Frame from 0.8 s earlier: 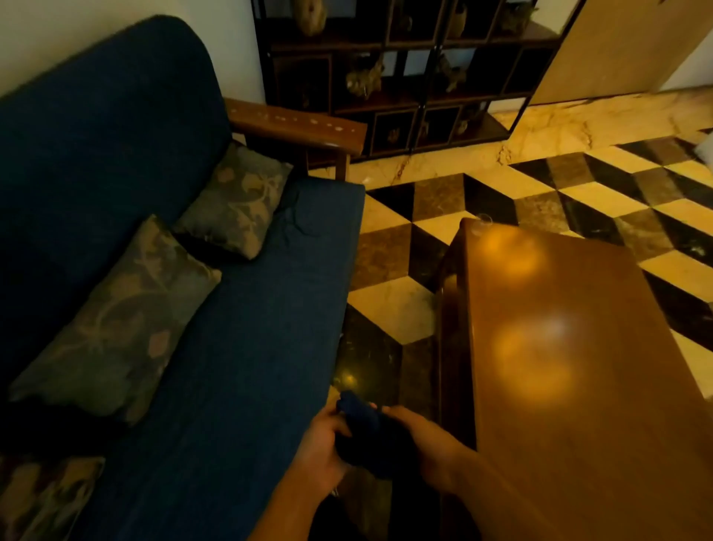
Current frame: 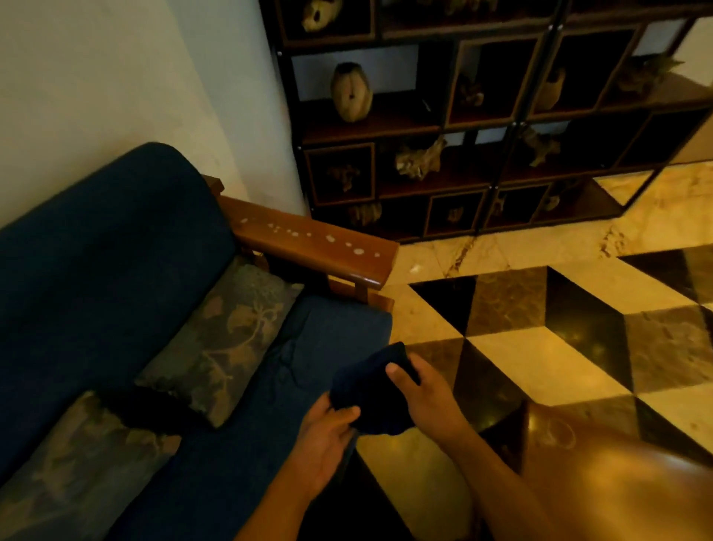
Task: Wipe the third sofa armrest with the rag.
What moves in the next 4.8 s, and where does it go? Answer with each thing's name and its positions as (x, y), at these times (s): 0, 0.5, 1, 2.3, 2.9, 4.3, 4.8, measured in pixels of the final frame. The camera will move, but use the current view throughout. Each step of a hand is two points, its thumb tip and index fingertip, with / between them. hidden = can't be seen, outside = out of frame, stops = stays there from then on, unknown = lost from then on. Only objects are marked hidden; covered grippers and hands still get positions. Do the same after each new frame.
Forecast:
dark blue rag: (374, 390) (376, 288) (369, 281) (252, 237) (240, 223) (363, 254) (350, 274)
left hand: (363, 409)/(359, 383) (371, 297)/(373, 292) (349, 299)/(358, 296) (253, 241)/(251, 242) (250, 237)/(242, 237) (330, 270)/(323, 271) (329, 285)/(336, 284)
right hand: (385, 364)/(382, 367) (378, 260)/(380, 269) (367, 273)/(369, 258) (232, 241)/(219, 232) (227, 211)/(236, 202) (355, 250)/(352, 235) (331, 281)/(311, 263)

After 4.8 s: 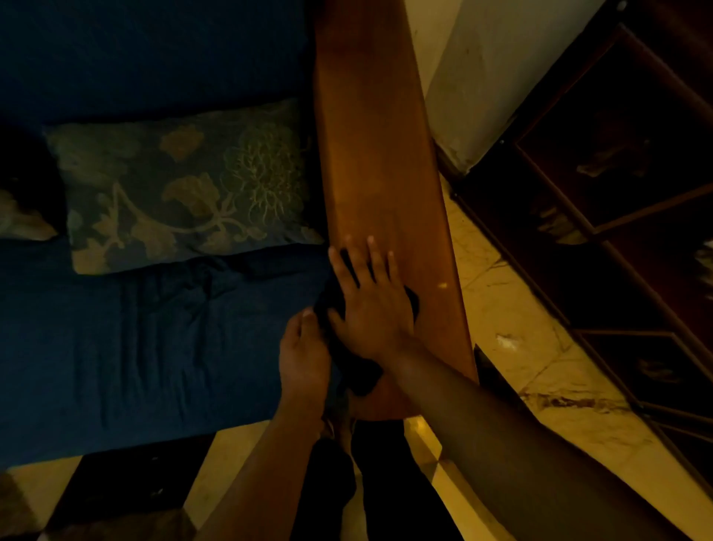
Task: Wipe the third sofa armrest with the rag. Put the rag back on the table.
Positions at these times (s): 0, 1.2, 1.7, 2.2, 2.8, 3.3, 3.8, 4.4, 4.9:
dark blue rag: (362, 329) (399, 131) (458, 428) outside outside outside hidden hidden hidden
left hand: (310, 311)/(327, 316) (365, 185)/(367, 187) (422, 459)/(442, 451) outside outside outside unknown
right hand: (330, 303)/(343, 244) (399, 112)/(424, 89) (457, 419)/(458, 371) outside outside outside unknown

